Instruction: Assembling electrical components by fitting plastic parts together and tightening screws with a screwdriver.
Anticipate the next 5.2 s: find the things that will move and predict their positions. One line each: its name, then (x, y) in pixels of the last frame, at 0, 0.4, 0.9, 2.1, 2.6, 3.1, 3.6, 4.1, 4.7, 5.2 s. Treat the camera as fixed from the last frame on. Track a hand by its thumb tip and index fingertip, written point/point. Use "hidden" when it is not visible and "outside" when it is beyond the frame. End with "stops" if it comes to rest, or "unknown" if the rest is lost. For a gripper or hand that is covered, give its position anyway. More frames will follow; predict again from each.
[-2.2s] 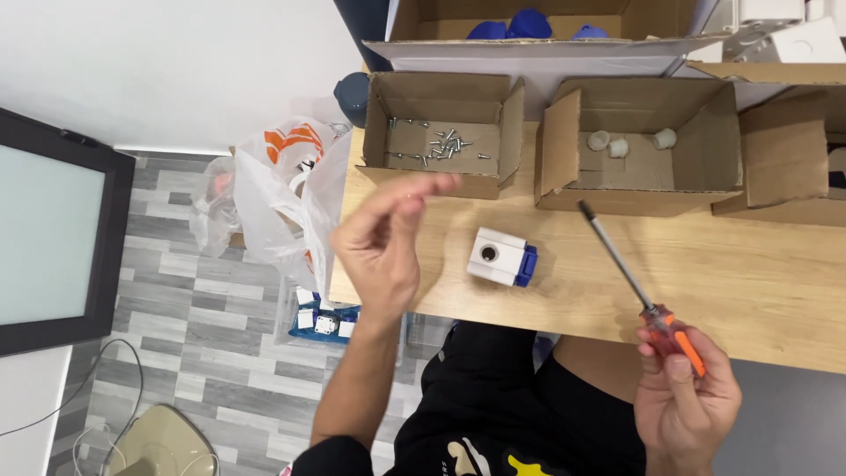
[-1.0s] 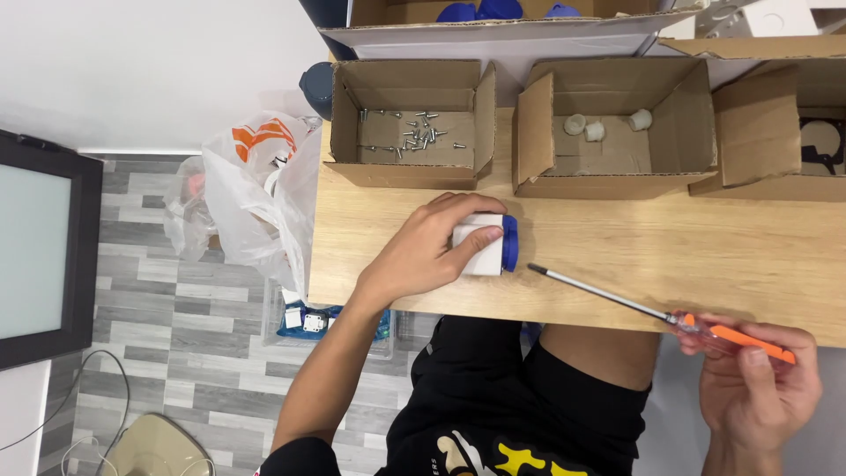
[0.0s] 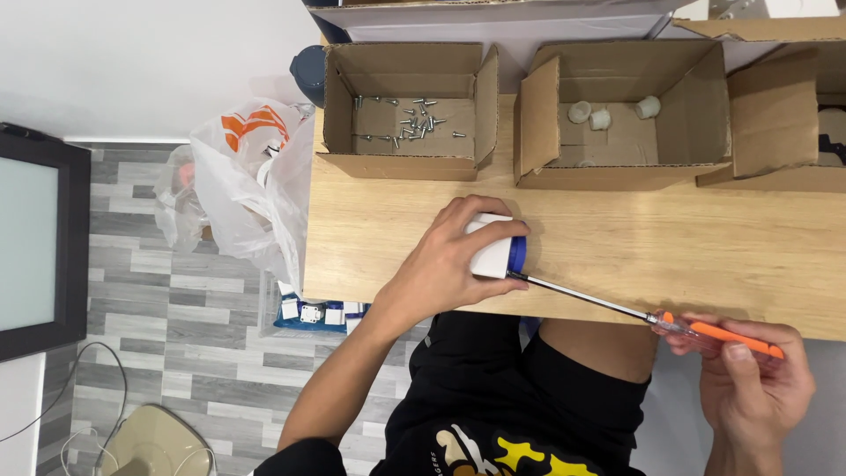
right hand: (733, 347)/(732, 331) (744, 332)/(720, 336) (724, 319)/(710, 334) (707, 348)/(715, 319) (722, 321)/(691, 309) (700, 348)/(718, 348) (714, 338)/(707, 311) (733, 338)/(716, 300) (708, 359)/(723, 362) (713, 333)/(694, 325)

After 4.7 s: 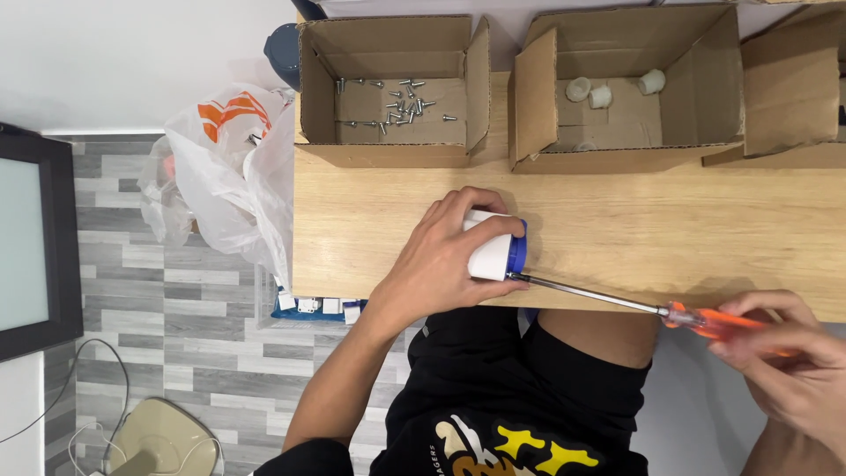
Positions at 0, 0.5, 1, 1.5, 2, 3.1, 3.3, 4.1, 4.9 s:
left hand: (529, 286)/(521, 229) (529, 287)/(522, 230) (528, 285)/(522, 230) (526, 281)/(522, 229) (523, 281)/(522, 231) (525, 281)/(521, 231) (523, 281)/(521, 233) (515, 287)/(518, 260) (507, 263)/(501, 259)
right hand: (718, 346)/(735, 350) (725, 321)/(704, 312) (722, 358)/(729, 318) (712, 361)/(721, 351) (726, 327)/(697, 320) (713, 356)/(729, 333) (697, 377)/(717, 338) (705, 358)/(714, 327) (703, 346)/(711, 313)

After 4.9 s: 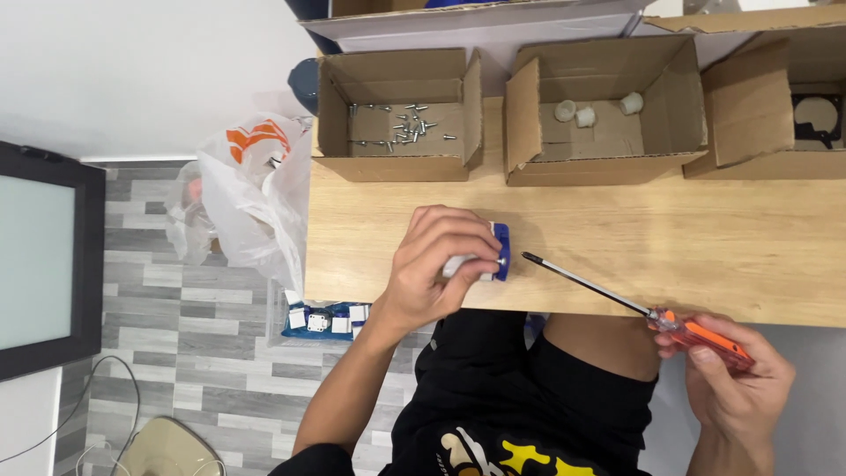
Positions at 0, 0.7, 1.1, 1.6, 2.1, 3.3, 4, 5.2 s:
orange-handled screwdriver: (649, 313) (659, 308) (674, 330) (660, 334) (659, 335) (654, 327) stops
white plastic housing: (468, 254) (469, 266) (486, 276) (491, 269) stops
blue and black socket insert: (501, 251) (502, 265) (521, 278) stops
left hand: (499, 262)/(493, 258) (486, 306)/(488, 238) (499, 267)/(505, 242) (531, 324)/(535, 262) (532, 305)/(532, 266) (526, 302)/(526, 261) (523, 301)/(525, 262) (501, 301)/(523, 263)
right hand: (696, 351)/(702, 319) (709, 347)/(722, 322) (741, 363)/(745, 345) (728, 361)/(729, 347) (727, 365)/(729, 348) (718, 346)/(714, 338) (731, 346)/(709, 335) (713, 356)/(727, 337)

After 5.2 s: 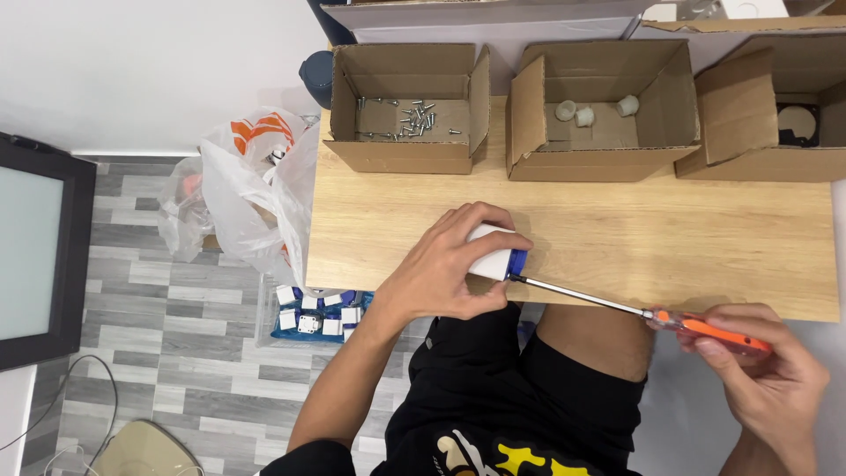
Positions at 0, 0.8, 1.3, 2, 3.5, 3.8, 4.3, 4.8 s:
orange-handled screwdriver: (648, 315) (649, 315) (639, 319) (641, 316) (643, 321) (636, 326) (643, 338) (642, 334)
right hand: (703, 344)/(716, 325) (693, 347)/(713, 327) (712, 324)/(684, 322) (714, 334)/(693, 310) (687, 361)/(702, 357) (714, 337)/(681, 324) (678, 383)/(704, 368) (683, 368)/(702, 343)

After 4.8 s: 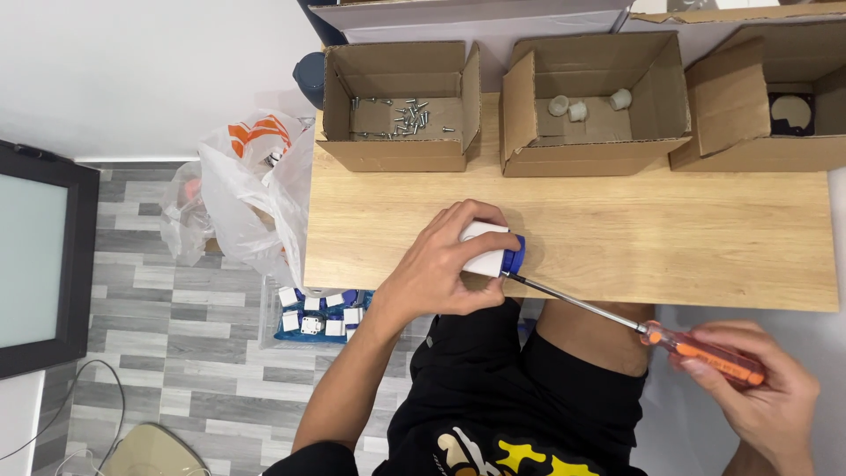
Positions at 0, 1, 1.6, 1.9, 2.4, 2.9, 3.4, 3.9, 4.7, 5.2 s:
orange-handled screwdriver: (642, 329) (640, 324) (659, 319) (665, 310) (691, 310) (692, 294) (662, 267) (665, 275) (604, 217) (601, 224)
black square gasket: hidden hidden hidden hidden hidden (511, 275) (511, 275) (511, 275) (504, 267) (518, 253)
small silver screw: (505, 274) (503, 273) (521, 261) (528, 247) (515, 271) hidden hidden hidden hidden hidden
left hand: (500, 278)/(518, 245) (497, 277)/(523, 245) (505, 275)/(524, 238) (525, 274)/(536, 251) (495, 271)/(517, 290) (466, 219)/(466, 219) (434, 128)/(416, 131) (408, 131)/(417, 100) (498, 298)/(489, 242) (514, 280)/(503, 224)
right hand: (684, 363)/(702, 337) (681, 364)/(696, 346) (705, 370)/(723, 381) (708, 366)/(732, 380) (740, 388)/(769, 404) (740, 376)/(766, 384) (711, 335)/(728, 341) (715, 339)/(729, 340) (646, 263)/(654, 244) (525, 287)/(537, 223)

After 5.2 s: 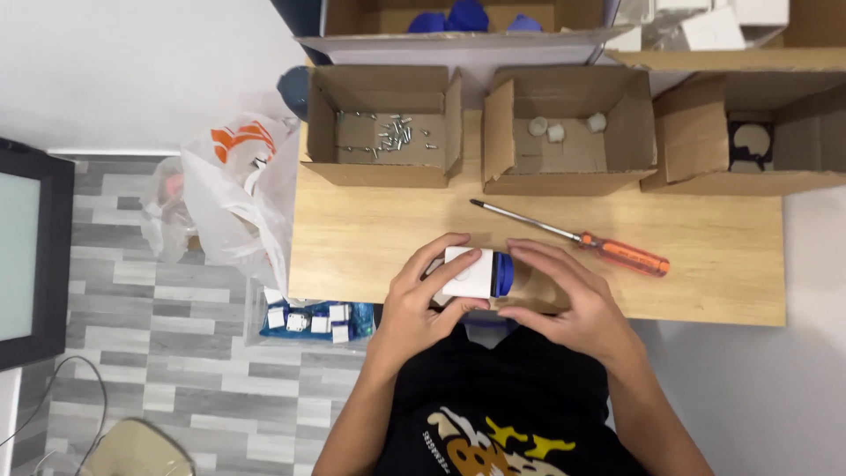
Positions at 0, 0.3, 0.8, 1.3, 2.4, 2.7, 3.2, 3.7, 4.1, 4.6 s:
white plastic housing: (468, 272) (473, 275) (418, 239) stops
blue and black socket insert: (502, 274) (510, 277) (528, 273) (542, 276) (541, 284) (545, 273) (534, 277) (522, 295) (532, 293) (557, 267)
black square gasket: (494, 274) (501, 277) (525, 271) (540, 275) (542, 288) (547, 303) (596, 257) (808, 192) (741, 151) (741, 151)
left hand: (490, 300)/(481, 248) (493, 304)/(487, 251) (465, 293)/(453, 274) (516, 273)/(520, 249) (529, 272)/(537, 267) (541, 308)/(540, 298) (593, 256)/(599, 234) outside outside (601, 288)/(573, 219)
right hand: (500, 307)/(512, 248) (500, 299)/(509, 251) (521, 297)/(537, 246) (523, 300)/(556, 253) (514, 292)/(562, 263) (527, 306)/(571, 256) (527, 291)/(555, 255) (519, 304)/(547, 263) (530, 305)/(560, 259) (558, 289)/(587, 238)

